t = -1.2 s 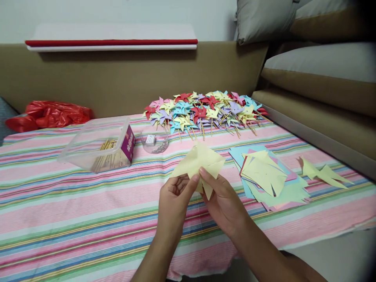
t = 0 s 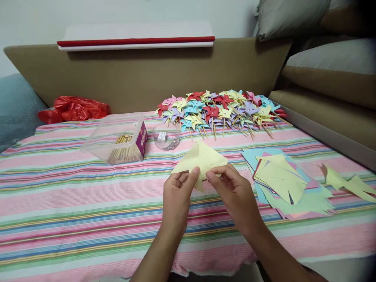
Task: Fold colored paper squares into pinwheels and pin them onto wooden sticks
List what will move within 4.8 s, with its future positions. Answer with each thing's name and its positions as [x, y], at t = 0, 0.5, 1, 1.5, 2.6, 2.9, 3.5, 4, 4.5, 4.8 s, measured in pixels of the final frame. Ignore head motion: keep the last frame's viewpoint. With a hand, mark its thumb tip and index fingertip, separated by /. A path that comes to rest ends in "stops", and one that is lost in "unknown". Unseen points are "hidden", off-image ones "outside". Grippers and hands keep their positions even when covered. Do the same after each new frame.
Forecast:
yellow paper pinwheel: [200, 163] [203, 164] [201, 163] [200, 164] [209, 167] [211, 172] [212, 165] [213, 173] [209, 169] [189, 165]
left hand: [199, 166]/[201, 168] [203, 168]/[203, 163] [201, 168]/[200, 173] [202, 169]/[201, 174] [204, 172]/[203, 177] [207, 177]/[200, 187] [209, 173]/[206, 167] [205, 173]/[201, 171] [206, 172]/[205, 176] [184, 163]/[184, 161]
right hand: [207, 172]/[207, 177] [208, 172]/[212, 175] [204, 176]/[207, 179] [206, 179]/[209, 178] [209, 174]/[215, 160] [211, 177]/[205, 172] [212, 168]/[207, 162] [208, 172]/[205, 168] [208, 171]/[203, 166] [215, 172]/[220, 156]

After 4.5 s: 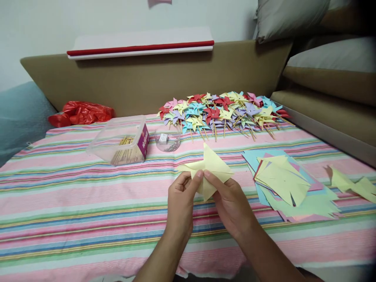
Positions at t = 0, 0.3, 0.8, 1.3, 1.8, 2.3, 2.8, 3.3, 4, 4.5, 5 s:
yellow paper pinwheel: [207, 169] [188, 166] [194, 166] [202, 167] [204, 167] [201, 166] [201, 166] [205, 169] [209, 175] [210, 175] [215, 168]
left hand: [204, 172]/[203, 176] [183, 164]/[183, 161] [191, 168]/[190, 172] [199, 170]/[197, 177] [202, 173]/[200, 181] [200, 171]/[199, 178] [200, 171]/[199, 177] [204, 173]/[202, 180] [199, 169]/[206, 182] [203, 173]/[209, 178] [205, 174]/[204, 166]
right hand: [205, 171]/[201, 167] [213, 172]/[218, 157] [203, 177]/[200, 179] [207, 172]/[208, 178] [205, 173]/[209, 180] [203, 174]/[207, 180] [204, 174]/[206, 179] [207, 174]/[211, 162] [211, 174]/[207, 177] [211, 174]/[208, 178] [215, 168]/[211, 166]

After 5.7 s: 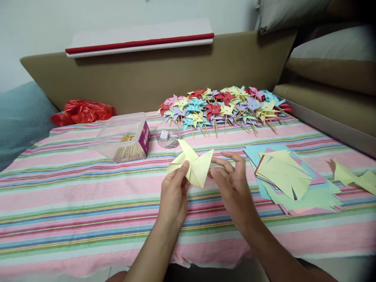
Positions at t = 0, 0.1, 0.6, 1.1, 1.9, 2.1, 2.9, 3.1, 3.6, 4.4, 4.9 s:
yellow paper pinwheel: [192, 164] [188, 164] [193, 164] [199, 165] [201, 164] [201, 164] [201, 164] [204, 165] [207, 173] [110, 150] [91, 151]
left hand: [189, 161]/[192, 161] [185, 160]/[186, 158] [193, 162]/[195, 167] [201, 166]/[201, 167] [204, 168]/[203, 170] [204, 168]/[201, 171] [202, 167]/[203, 172] [207, 172]/[203, 182] [208, 176]/[189, 193] [111, 150]/[112, 149] [91, 154]/[91, 153]
right hand: [213, 168]/[217, 153] [209, 176]/[208, 155] [206, 172]/[204, 171] [209, 168]/[208, 169] [207, 168]/[207, 171] [207, 168]/[206, 171] [206, 166]/[213, 153] [206, 169]/[208, 164] [208, 172]/[217, 178] [196, 152]/[196, 154] [170, 139]/[171, 134]

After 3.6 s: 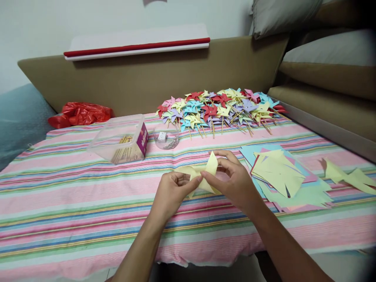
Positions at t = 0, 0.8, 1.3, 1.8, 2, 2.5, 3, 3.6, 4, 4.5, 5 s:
yellow paper pinwheel: [203, 173] [108, 152] [90, 153] [97, 151] [98, 152] [101, 150] [103, 149] [103, 148] [104, 147] [105, 147] [143, 146]
small metal pin: hidden hidden hidden hidden hidden hidden hidden hidden hidden [170, 119] [217, 167]
left hand: [203, 175]/[186, 192] [109, 152]/[110, 150] [89, 156]/[89, 155] [98, 153]/[96, 150] [98, 153]/[96, 149] [101, 153]/[100, 148] [103, 150]/[105, 146] [104, 149]/[103, 144] [104, 147]/[105, 145] [105, 147]/[107, 145] [143, 146]/[144, 149]
right hand: [204, 172]/[213, 177] [193, 153]/[193, 155] [168, 140]/[169, 136] [171, 140]/[171, 136] [171, 140]/[171, 136] [171, 140]/[171, 135] [169, 137]/[171, 134] [171, 133]/[173, 130] [169, 135]/[170, 132] [174, 122]/[174, 126] [220, 165]/[222, 172]

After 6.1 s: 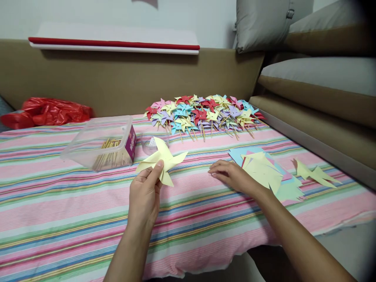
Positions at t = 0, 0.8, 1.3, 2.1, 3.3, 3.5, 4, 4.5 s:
yellow paper pinwheel: [162, 161] [167, 161] [168, 161] [187, 164] [192, 166] [193, 166] [195, 166] [199, 171]
small metal pin: hidden hidden [210, 174] [189, 170] [193, 171] hidden hidden hidden
left hand: [164, 161]/[163, 164] [169, 163]/[167, 166] [169, 163]/[168, 166] [189, 168]/[187, 174] [191, 173]/[191, 176] [192, 172]/[193, 175] [193, 173]/[193, 172] [194, 176]/[197, 173]
right hand: [214, 174]/[208, 176] [216, 177]/[214, 180] [213, 176]/[211, 179] [192, 170]/[190, 172] [196, 171]/[195, 175] [197, 170]/[195, 171] [197, 169]/[202, 155] [199, 173]/[201, 177]

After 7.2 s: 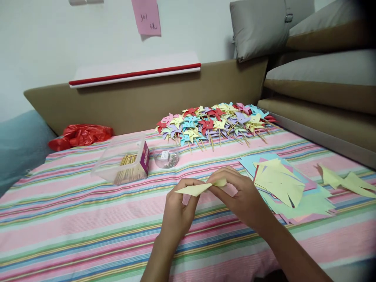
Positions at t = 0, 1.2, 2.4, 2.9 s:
yellow paper pinwheel: [201, 188] [210, 156] [217, 153] [223, 149]
wooden stick: hidden hidden [126, 135] [182, 163]
left hand: [199, 187]/[203, 185] [129, 162]/[124, 159] [130, 139]/[127, 140] [189, 169]/[187, 159]
right hand: [208, 184]/[208, 187] [212, 156]/[210, 159] [219, 154]/[216, 154] [225, 149]/[225, 151]

